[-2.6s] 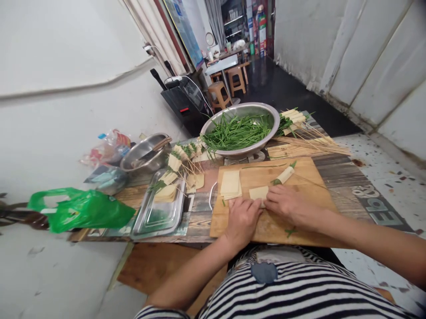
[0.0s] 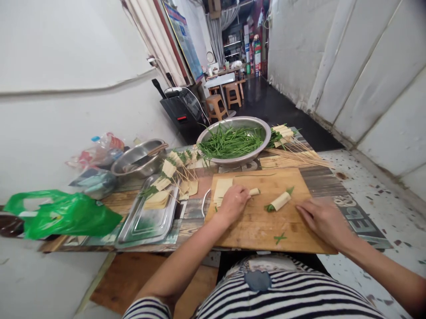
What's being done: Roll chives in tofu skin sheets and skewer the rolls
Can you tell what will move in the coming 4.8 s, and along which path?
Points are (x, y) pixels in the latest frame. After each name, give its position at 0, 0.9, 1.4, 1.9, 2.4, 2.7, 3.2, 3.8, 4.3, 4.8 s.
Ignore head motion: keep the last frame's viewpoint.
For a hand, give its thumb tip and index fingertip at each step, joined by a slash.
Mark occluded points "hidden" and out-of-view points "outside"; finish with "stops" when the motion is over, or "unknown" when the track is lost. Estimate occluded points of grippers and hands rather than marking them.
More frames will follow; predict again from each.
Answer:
tofu skin sheet with chives: (252, 192) (252, 192) (253, 192) (253, 192) (259, 189) (277, 179) stops
tofu skin and chive roll: (280, 201) (269, 215) (266, 213) (256, 201) (262, 193) (280, 183) stops
bamboo skewer: (288, 202) (271, 213) (268, 209) (262, 201) (270, 196) (289, 185) (292, 185) stops
left hand: (251, 195)/(249, 195) (250, 195)/(250, 198) (250, 195)/(251, 198) (251, 195)/(252, 200) (260, 195)/(257, 193) (282, 186)/(275, 183) (232, 206)/(235, 202) (220, 208)/(226, 203) (220, 208)/(226, 204) (222, 210)/(228, 205)
right hand: (298, 209)/(298, 213) (288, 224)/(281, 223) (282, 222)/(278, 224) (272, 206)/(270, 213) (278, 201)/(277, 205) (297, 188)/(295, 191) (267, 157)/(265, 155) (238, 146)/(238, 142) (238, 142)/(238, 138) (237, 145)/(237, 142)

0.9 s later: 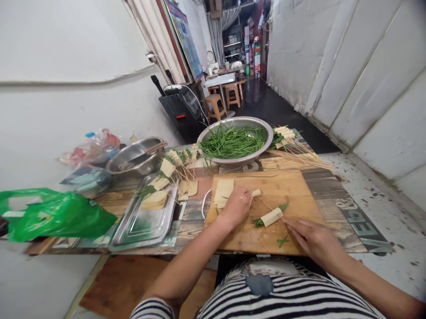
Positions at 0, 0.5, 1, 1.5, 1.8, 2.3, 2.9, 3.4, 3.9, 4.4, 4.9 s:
tofu skin sheet with chives: (254, 193) (255, 193) (255, 193) (261, 189) (280, 180) (276, 181) stops
tofu skin and chive roll: (272, 216) (268, 214) (259, 202) (264, 194) (282, 184) stops
bamboo skewer: (275, 214) (272, 211) (265, 202) (272, 197) (291, 186) (295, 186) stops
small bunch of chives: hidden hidden hidden hidden hidden hidden hidden hidden (240, 142) (242, 126) (235, 120)
left hand: (252, 196)/(251, 199) (252, 196)/(253, 199) (253, 195)/(253, 201) (262, 196)/(259, 194) (284, 187)/(277, 184) (235, 207)/(238, 203) (222, 209)/(227, 204) (222, 209)/(228, 205) (224, 211)/(230, 206) (217, 189)/(223, 186) (232, 121)/(233, 124)
right hand: (291, 226)/(283, 225) (285, 224)/(280, 226) (275, 208)/(273, 215) (281, 202)/(280, 207) (300, 190)/(297, 192) (271, 157)/(268, 156) (239, 145)/(239, 142) (239, 142)/(239, 138) (238, 145)/(238, 142) (244, 123)/(245, 123) (240, 117)/(241, 119)

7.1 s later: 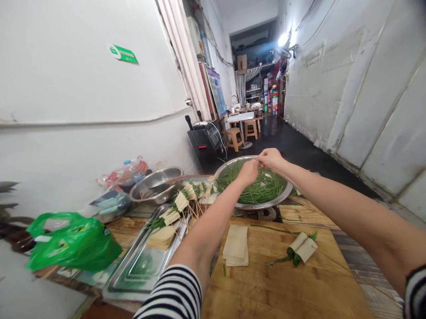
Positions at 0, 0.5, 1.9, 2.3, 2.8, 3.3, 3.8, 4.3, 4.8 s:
small bunch of chives: (258, 162) (253, 161) (254, 181) (251, 184) (248, 198) (247, 216) (239, 234) (199, 247) (196, 253)
tofu skin sheet: (236, 243) (236, 243) (236, 243) (236, 243) (236, 243) (236, 243) (236, 243) (235, 240) (243, 218)
left hand: (259, 162)/(262, 168) (256, 163)/(260, 158) (250, 178)/(247, 181) (247, 168)/(249, 171) unknown
right hand: (254, 159)/(257, 162) (253, 158)/(254, 159) (268, 174)/(268, 177) (254, 177)/(256, 181) (252, 193)/(251, 186) (255, 212)/(250, 208) (241, 234)/(238, 235) (236, 254)/(240, 258) (250, 220)/(249, 222)

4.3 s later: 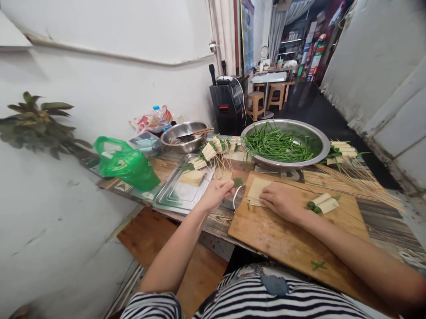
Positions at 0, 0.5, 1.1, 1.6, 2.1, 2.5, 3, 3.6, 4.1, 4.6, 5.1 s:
small bunch of chives: (236, 183) (232, 187) (293, 220) (289, 212) (301, 230) (300, 235) (297, 239) (295, 237) (296, 236) hidden hidden
tofu skin sheet: (259, 190) (271, 173) (291, 225) (288, 227) (296, 226) (296, 226) (293, 225) (292, 223) (293, 224) stops
left hand: (237, 182)/(232, 193) (232, 186)/(229, 196) (289, 221)/(294, 220) (287, 215)/(289, 214) (302, 233)/(303, 236) (295, 237)/(302, 237) (293, 242)/(296, 240) (292, 242)/(290, 241) (295, 240)/(291, 241) (290, 236)/(295, 234) (298, 237)/(293, 239)
right hand: (261, 198)/(262, 203) (282, 173)/(278, 175) (305, 230)/(297, 214) (300, 251)/(293, 246) (317, 244)/(304, 232) (314, 243)/(300, 236) (304, 250)/(298, 245) (301, 252)/(299, 250) (299, 245)/(300, 245) (301, 235)/(306, 248) (305, 240)/(295, 234)

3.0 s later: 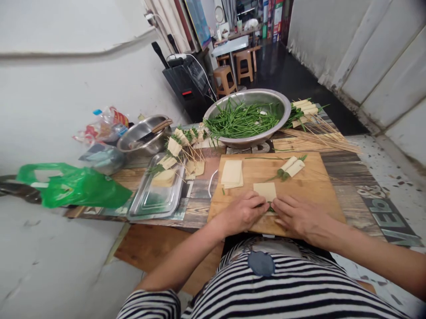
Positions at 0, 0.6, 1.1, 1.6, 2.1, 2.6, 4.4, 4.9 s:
left hand: (266, 213)/(270, 209) (265, 213)/(265, 211) (267, 210)/(266, 212) (263, 208)/(269, 204) (270, 206)/(268, 209) (269, 206)/(270, 206) (268, 203)/(261, 207) (263, 203)/(262, 202)
right hand: (276, 216)/(273, 212) (276, 218)/(275, 216) (272, 213)/(274, 213) (270, 204)/(278, 214) (275, 207)/(268, 204) (281, 214)/(269, 207) (272, 207)/(271, 205) unknown

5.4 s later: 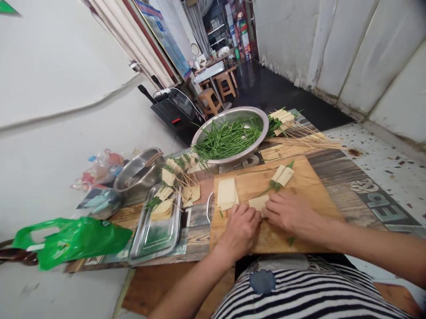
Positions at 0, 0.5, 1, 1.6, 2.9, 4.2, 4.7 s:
tofu skin sheet with chives: (278, 174) (278, 174) (278, 174) (278, 174) (279, 174) (279, 213) (279, 211)
tofu skin and chive roll: (285, 176) (285, 176) (285, 176) (285, 176) (285, 177) (287, 218) (288, 217)
bamboo skewer: hidden hidden hidden hidden (294, 174) (295, 215) (296, 214)
tofu skin sheet: (259, 204) (257, 204) (258, 203) (259, 201) (262, 194) stops
left hand: (259, 220)/(259, 219) (258, 221)/(262, 214) (256, 212)/(259, 209) (256, 203)/(258, 202) (260, 198)/(257, 199) stops

